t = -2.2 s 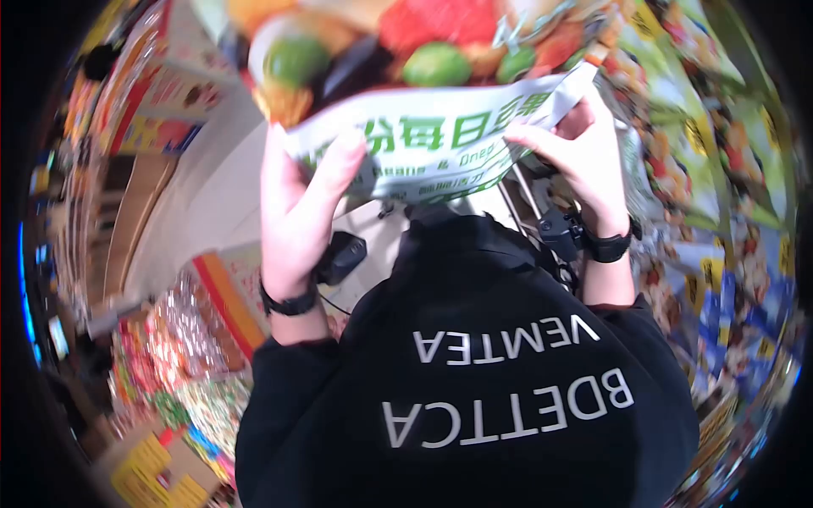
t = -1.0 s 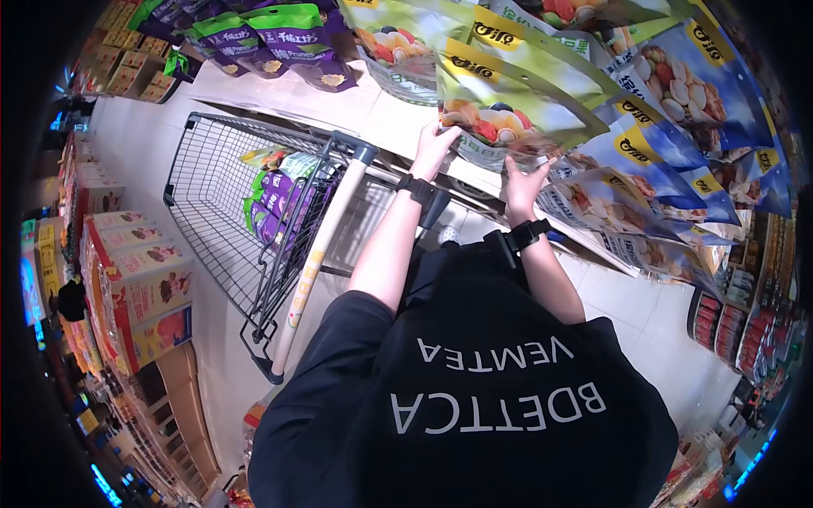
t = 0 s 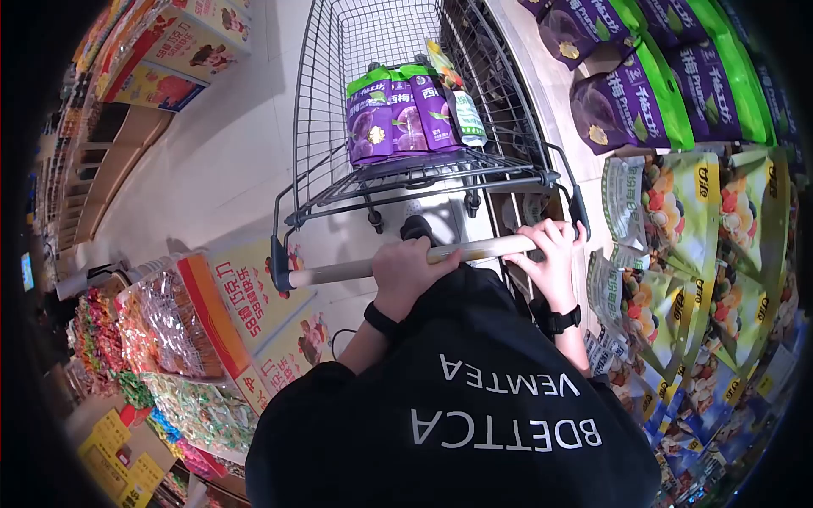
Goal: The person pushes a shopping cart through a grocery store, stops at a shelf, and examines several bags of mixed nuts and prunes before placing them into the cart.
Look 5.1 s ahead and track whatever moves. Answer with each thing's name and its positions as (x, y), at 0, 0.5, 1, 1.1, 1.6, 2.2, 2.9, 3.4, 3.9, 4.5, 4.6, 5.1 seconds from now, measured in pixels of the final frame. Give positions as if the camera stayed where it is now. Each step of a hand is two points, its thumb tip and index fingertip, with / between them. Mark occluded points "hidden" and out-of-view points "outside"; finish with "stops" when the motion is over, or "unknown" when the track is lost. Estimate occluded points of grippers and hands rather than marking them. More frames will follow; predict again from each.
wire shopping cart: (413, 133) (370, 82) (366, 59) stops
green mixed nuts bag: (460, 102) (460, 102) (460, 102) (460, 102) (424, 75) (403, 57) (567, 51) (631, 207) (623, 192) (634, 234) (638, 237) (649, 240)
left hand: (456, 254)/(422, 258) (390, 189)/(355, 194) outside/(412, 2) unknown
right hand: (507, 258)/(522, 234) (455, 193)/(463, 170) (461, 3)/(440, 1) outside (434, 72)/(445, 77) (439, 57)/(451, 62) (671, 256)/(680, 172) (615, 318)/(638, 304) (614, 241)/(624, 237) (615, 252)/(621, 263) (607, 253)/(611, 257) (600, 264)/(606, 257)

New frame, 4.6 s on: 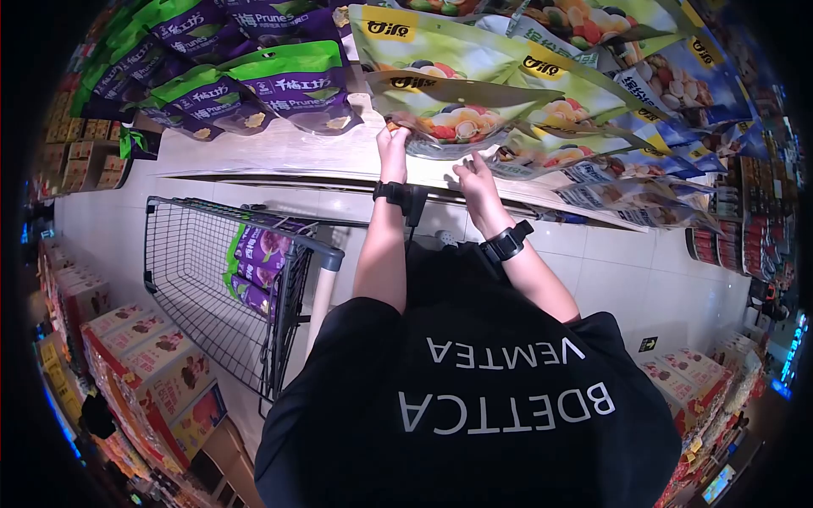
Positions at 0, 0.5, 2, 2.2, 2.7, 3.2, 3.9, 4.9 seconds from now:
wire shopping cart: (235, 286) (235, 286) (219, 300) (212, 289) stops
purple prunes bag: (252, 290) (252, 290) (252, 290) (252, 290) (231, 297) (217, 305) (127, 348) (191, 246)
left hand: (406, 126)/(410, 121) (392, 171)/(380, 153) (218, 391)/(217, 391) (139, 413)/(137, 404) (216, 309)/(224, 307) (203, 326)/(209, 323) (156, 400)/(136, 384) (219, 328)/(198, 305)
right hand: (456, 165)/(470, 151) (456, 190)/(452, 179) (182, 308)/(185, 305) (152, 326)/(161, 325) (234, 302)/(242, 293) (209, 307)/(209, 302) (149, 377)/(141, 361) (251, 300)/(228, 251)

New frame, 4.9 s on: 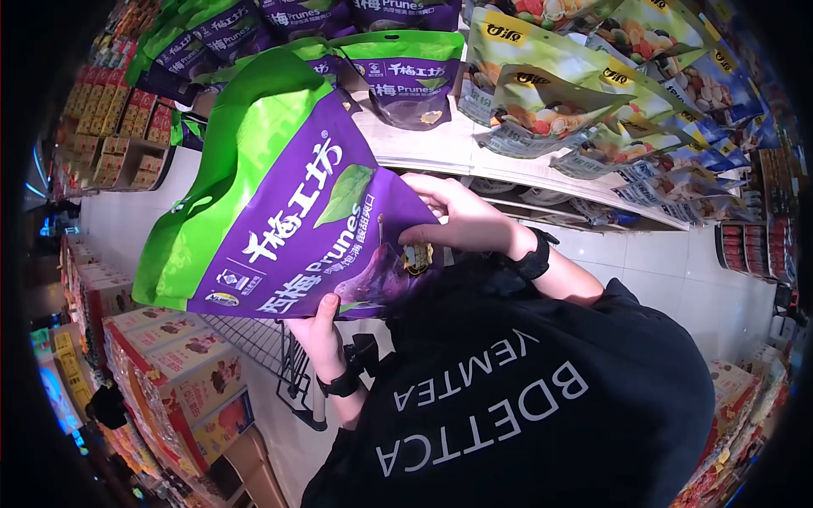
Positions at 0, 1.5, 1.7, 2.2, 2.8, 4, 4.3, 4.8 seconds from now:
wire shopping cart: (273, 349) (273, 349) (273, 349) (273, 349) (250, 320) (263, 293) stops
purple prunes bag: (299, 203) (413, 110) stops
left hand: (329, 293)/(294, 271) (393, 126)/(379, 106) (396, 133)/(378, 114) (337, 286)/(329, 274) (312, 364)/(318, 367) stops
right hand: (402, 247)/(375, 195) (446, 136)/(451, 115) (445, 140)/(450, 117) (429, 193)/(432, 184) (313, 265)/(324, 257) stops

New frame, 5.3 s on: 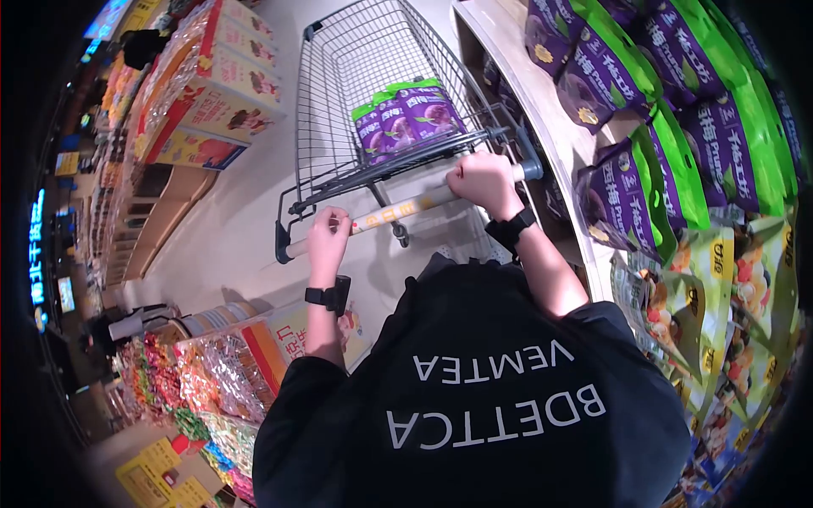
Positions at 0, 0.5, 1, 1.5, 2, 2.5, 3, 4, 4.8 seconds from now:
wire shopping cart: (387, 121) (393, 102) (390, 63) (386, 66) (399, 75) (399, 75) (399, 75) (377, 93) (311, 72)
purple prunes bag: (431, 110) (431, 110) (437, 114) (433, 99) outside (564, 68) (588, 91) (578, 82) (578, 82)
left hand: (342, 216)/(341, 221) outside (421, 112)/(409, 121) (423, 107)/(412, 106) (408, 6)/outside (548, 54)/(553, 43) (551, 75)/(554, 59) (325, 200)/(325, 204) (281, 147)/(280, 149)
right hand: (457, 172)/(466, 179) (454, 175)/(465, 177) (459, 155)/(472, 158) (458, 159)/(466, 158) (513, 60)/(543, 32) (580, 110)/(596, 95) (587, 119)/(602, 114) (482, 151)/(491, 156) (414, 89)/(421, 89)

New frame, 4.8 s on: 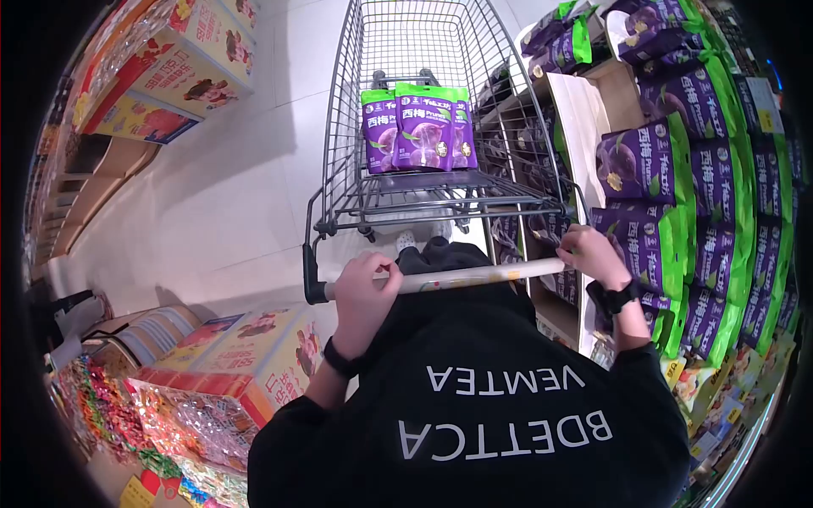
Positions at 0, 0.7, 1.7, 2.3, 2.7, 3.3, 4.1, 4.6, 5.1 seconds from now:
wire shopping cart: (426, 140) (449, 111) stops
purple prunes bag: (424, 130) (426, 122) (437, 45) (635, 135) (618, 147) (620, 162) (628, 166) stops
left hand: (386, 268)/(383, 271) (414, 75)/(412, 85) (441, 58)/(437, 59) (634, 142)/(637, 129) (611, 148)/(615, 141) (616, 150)/(611, 123) (580, 362)/(586, 335) (611, 321)/(608, 297) (590, 282)/(582, 258)
right hand: (563, 248)/(566, 248) (446, 128)/(455, 133) (482, 68)/(494, 74) (639, 180)/(656, 182) (628, 188)/(638, 191) (624, 203)/(625, 201) (678, 305)/(674, 293) (660, 243)/(655, 232) (592, 205)/(587, 194)

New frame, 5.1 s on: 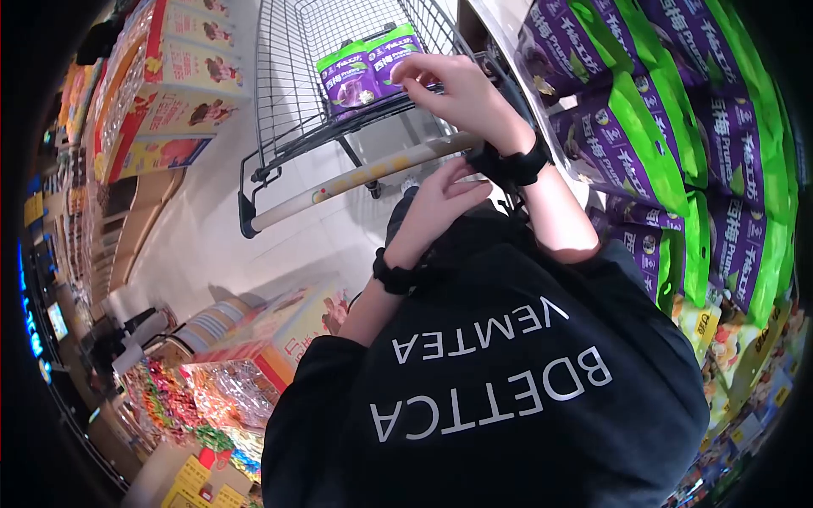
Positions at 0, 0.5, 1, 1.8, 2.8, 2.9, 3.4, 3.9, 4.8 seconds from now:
wire shopping cart: (356, 89) (349, 81) (327, 55) outside outside outside outside stops
purple prunes bag: (395, 58) (395, 58) (395, 58) (395, 58) (395, 58) (395, 58) (395, 58) (388, 8) (395, 13)
left hand: (483, 188)/(477, 162) (286, 179)/(284, 188) (247, 152)/(246, 161) (221, 36)/(222, 43) outside outside outside outside outside
right hand: (409, 87)/(403, 79) (403, 120)/(421, 124) (358, 102)/(365, 103) (308, 13)/(324, 8) outside outside outside outside outside

